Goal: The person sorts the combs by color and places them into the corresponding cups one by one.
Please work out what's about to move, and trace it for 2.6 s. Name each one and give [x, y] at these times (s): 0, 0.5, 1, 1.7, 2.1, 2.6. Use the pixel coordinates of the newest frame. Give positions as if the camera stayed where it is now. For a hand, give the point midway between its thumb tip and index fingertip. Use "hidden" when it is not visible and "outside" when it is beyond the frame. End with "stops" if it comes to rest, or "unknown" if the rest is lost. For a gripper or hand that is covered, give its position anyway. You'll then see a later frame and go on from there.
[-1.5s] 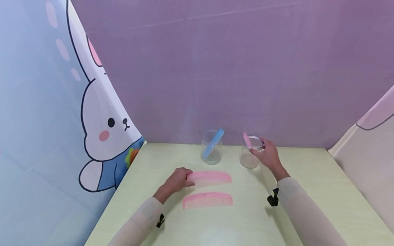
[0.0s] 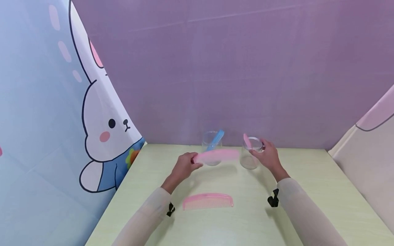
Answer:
pink comb: [216, 156] [221, 148] [225, 145] [232, 141] [236, 139] [242, 137]
left hand: [200, 162] [205, 155] [208, 151] [217, 140] [222, 135] [235, 133]

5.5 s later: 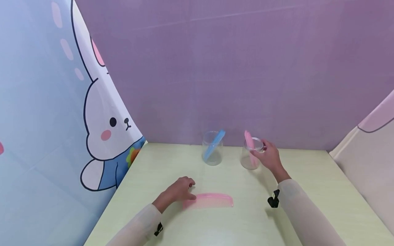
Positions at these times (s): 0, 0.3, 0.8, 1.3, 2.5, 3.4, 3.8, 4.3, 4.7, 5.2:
pink comb: [209, 200] [209, 200] [209, 200] [210, 198] [211, 179] [214, 160] [216, 151] [222, 146] [224, 143] [227, 141]
left hand: [194, 193] [192, 200] [189, 204] [190, 199] [194, 182] [197, 165] [201, 156] [207, 151] [209, 148] [211, 145]

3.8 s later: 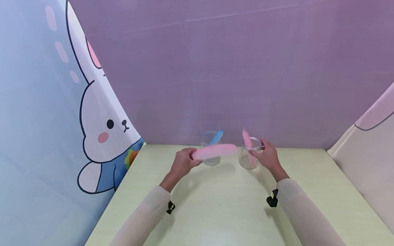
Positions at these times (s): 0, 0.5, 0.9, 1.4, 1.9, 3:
pink comb: [214, 151] [220, 146] [222, 144] [225, 141] [230, 141] [247, 131]
left hand: [199, 157] [205, 152] [207, 148] [209, 145] [216, 141] [240, 130]

